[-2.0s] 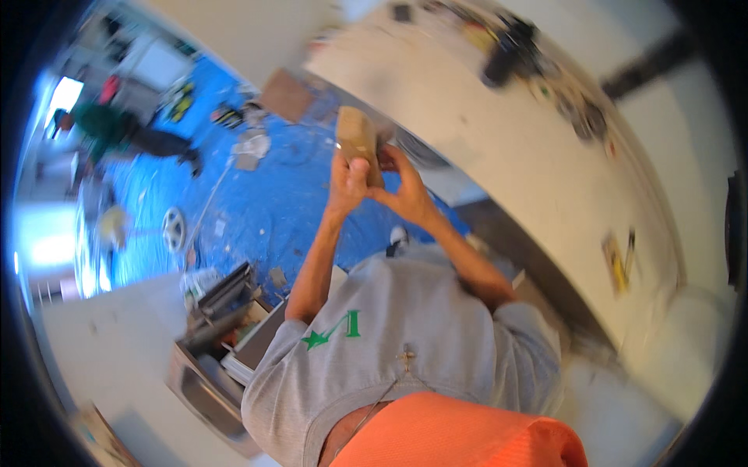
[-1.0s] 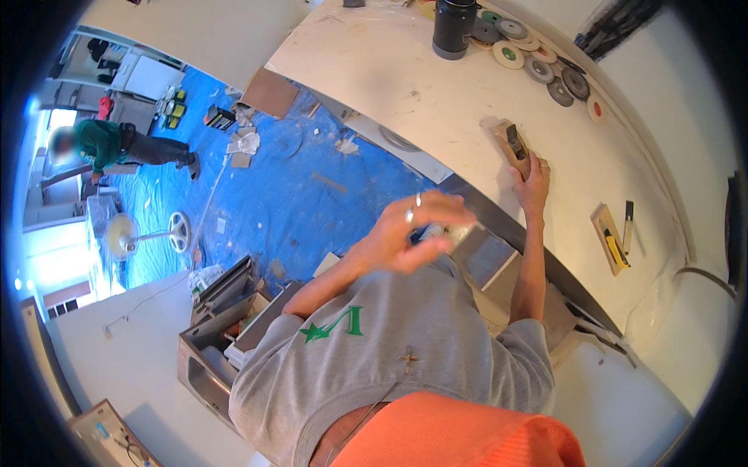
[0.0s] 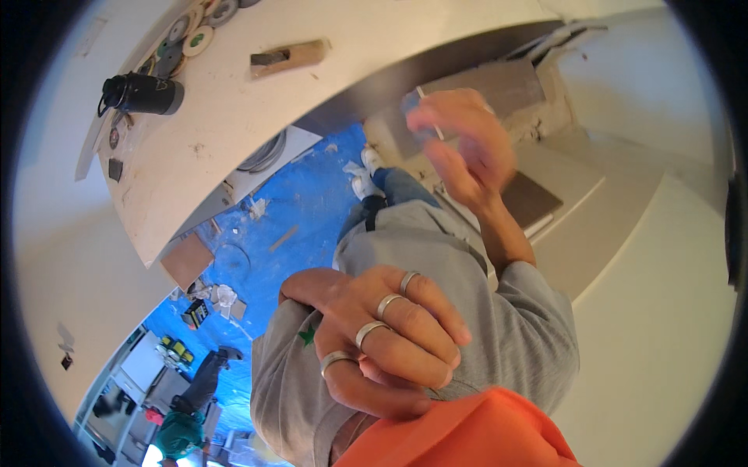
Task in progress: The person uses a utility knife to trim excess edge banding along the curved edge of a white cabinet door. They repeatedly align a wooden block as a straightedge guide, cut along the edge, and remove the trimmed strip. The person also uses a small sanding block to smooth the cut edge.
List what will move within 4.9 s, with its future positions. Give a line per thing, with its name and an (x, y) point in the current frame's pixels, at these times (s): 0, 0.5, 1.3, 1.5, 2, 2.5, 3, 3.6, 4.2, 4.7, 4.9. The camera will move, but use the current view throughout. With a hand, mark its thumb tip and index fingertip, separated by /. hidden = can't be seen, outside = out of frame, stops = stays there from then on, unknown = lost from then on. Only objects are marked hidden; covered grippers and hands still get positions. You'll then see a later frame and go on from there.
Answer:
left hand: (410, 382)/(415, 397) (443, 292)/(456, 293) (368, 35)/(363, 25) (349, 47)/(346, 38) (351, 66)/(342, 57) (438, 15)/(425, 32) (440, 26)/(438, 32) outside/(419, 9) outside unknown
right hand: (421, 155)/(422, 124) (537, 454)/outside outside outside outside outside (454, 10)/outside outside outside unknown

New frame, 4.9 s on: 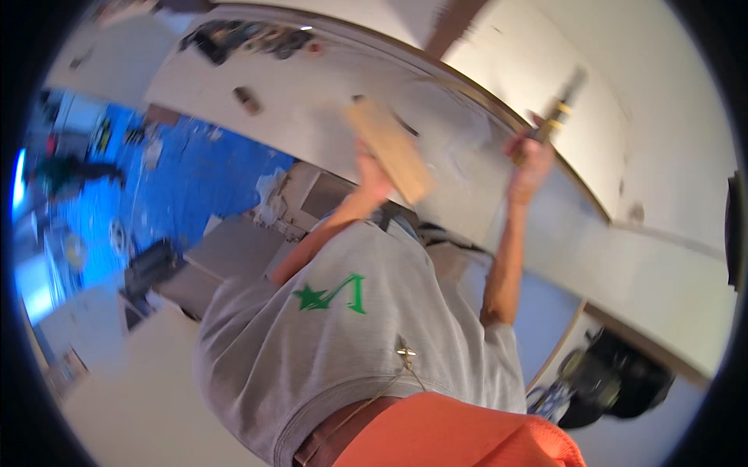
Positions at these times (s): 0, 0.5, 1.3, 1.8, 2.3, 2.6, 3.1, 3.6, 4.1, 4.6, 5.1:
yellow and black utility knife: (557, 114) (586, 105) (585, 111) (592, 101) (536, 125) (526, 127) (523, 129) (533, 140) (543, 149) (551, 154) (551, 155)
flat rectangular wooden block: (389, 149) (478, 141) (492, 124) (499, 132) stops
left hand: (357, 133)/(397, 128) (441, 121)/(478, 118) (455, 115)/(482, 96) (460, 114)/(493, 103) (465, 116)/(493, 99) (465, 117)/(491, 96) stops
right hand: (526, 142)/(527, 118) (580, 113)/(565, 95) (579, 125)/(568, 110) (582, 90)/(549, 26) (544, 127)/(529, 109) (530, 121)/(516, 105) (525, 124)/(511, 104) (538, 133)/(524, 114) (548, 143)/(534, 122) (556, 151)/(543, 132) (556, 152)/(545, 132)

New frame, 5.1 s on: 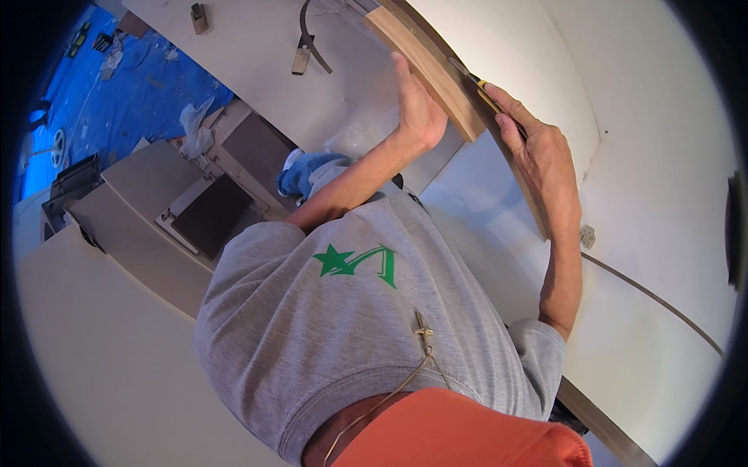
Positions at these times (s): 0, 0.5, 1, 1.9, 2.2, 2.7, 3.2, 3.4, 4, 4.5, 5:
yellow and black utility knife: (485, 91) (494, 108) (493, 80) (450, 48) (445, 46) (459, 68) (451, 48) (446, 46) (443, 53) (456, 62) (476, 85)
right hand: (500, 115)/(491, 88) (510, 127)/(501, 100) (514, 113)/(506, 80) (466, 65)/(447, 35) (464, 71)/(449, 35) (473, 91)/(457, 52) (474, 72)/(459, 39) (467, 70)/(452, 38) (461, 83)/(447, 45) (474, 93)/(460, 52) (496, 111)/(480, 74)

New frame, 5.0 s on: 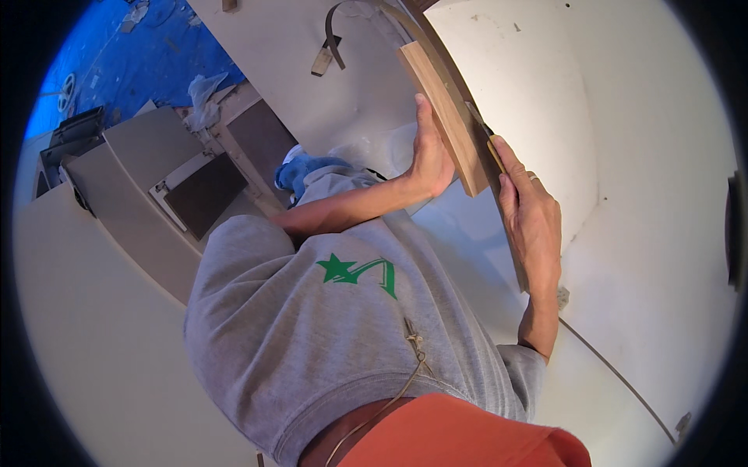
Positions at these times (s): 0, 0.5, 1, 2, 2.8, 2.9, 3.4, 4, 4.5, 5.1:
yellow and black utility knife: (493, 148) (476, 106) (468, 100) (482, 135) (485, 140) (489, 151) (527, 160) (550, 155) (551, 154) (534, 149)
flat rectangular wooden block: (446, 118) (440, 107) (439, 104) (448, 121) (452, 124) (452, 124) (444, 121) (438, 105) (435, 94) (457, 104)
left hand: (418, 94)/(461, 91) (408, 85)/(453, 76) (407, 82)/(454, 74) (416, 100)/(461, 94) (418, 104)/(459, 99) (417, 103)/(458, 99) (406, 102)/(445, 94) (411, 80)/(450, 75) (435, 69)/(457, 68) (416, 67)/(476, 74)
right hand: (505, 178)/(500, 139) (491, 133)/(483, 94) (480, 127)/(474, 91) (494, 162)/(488, 123) (496, 170)/(492, 133) (497, 176)/(494, 139) (537, 190)/(536, 152) (550, 184)/(562, 152) (537, 172)/(553, 147) (531, 171)/(534, 145)

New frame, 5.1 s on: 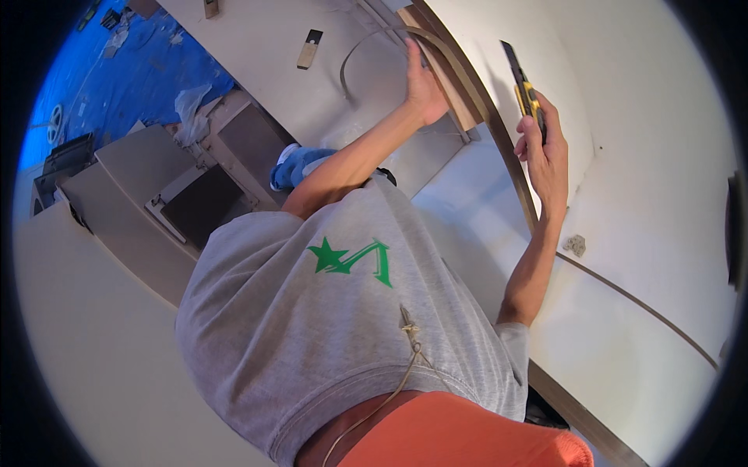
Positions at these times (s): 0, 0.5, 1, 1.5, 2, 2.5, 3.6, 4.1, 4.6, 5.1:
yellow and black utility knife: (526, 97) (491, 79) (480, 71) (471, 70) (478, 78) (487, 93) (514, 130) (527, 143) (494, 87) (484, 86)
flat rectangular wooden block: (446, 70) (455, 98) (446, 75) (438, 75) (442, 76) (441, 77) (463, 99) (464, 105) (454, 96) (454, 95)
left hand: (405, 38)/(460, 43) (418, 70)/(462, 69) (413, 57)/(458, 52) (402, 57)/(452, 49) (407, 59)/(454, 52) (409, 59)/(453, 50) (433, 81)/(472, 79) (441, 86)/(475, 84) (425, 76)/(463, 72) (426, 75)/(466, 74)
right hand: (528, 115)/(526, 94) (513, 100)/(496, 73) (502, 90)/(486, 63) (495, 97)/(479, 59) (502, 112)/(487, 76) (511, 126)/(496, 90) (535, 161)/(518, 125) (541, 166)/(533, 129) (508, 115)/(498, 77) (505, 121)/(493, 77)

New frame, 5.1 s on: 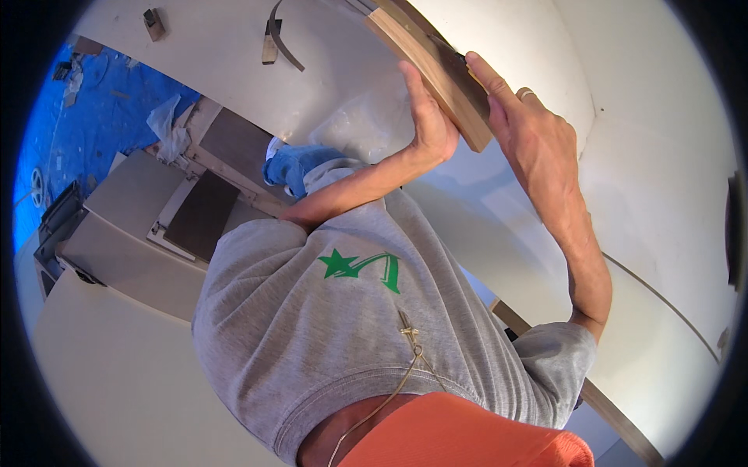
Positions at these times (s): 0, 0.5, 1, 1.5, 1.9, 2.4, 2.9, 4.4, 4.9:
yellow and black utility knife: (467, 70) (454, 70) (469, 80) (417, 144) (387, 149) (353, 160) (324, 162) (390, 152) (390, 152)
flat rectangular wooden block: (432, 78) (427, 79) (429, 81) (373, 114) (307, 137) (266, 145) (220, 119) (277, 122) (250, 131)
left hand: (397, 65)/(443, 49) (395, 68)/(442, 53) (395, 68)/(440, 51) (350, 97)/(381, 97) (300, 125)/(307, 121) (258, 127)/(263, 128) (219, 101)/(221, 100) (286, 112)/(276, 107) (257, 119)/(252, 117)
right hand: (496, 107)/(477, 59) (484, 109)/(465, 61) (491, 115)/(476, 68) (417, 166)/(418, 129) (380, 159)/(385, 145) (344, 164)/(354, 160) (313, 169)/(327, 168) (500, 163)/(505, 153) (492, 172)/(489, 158)

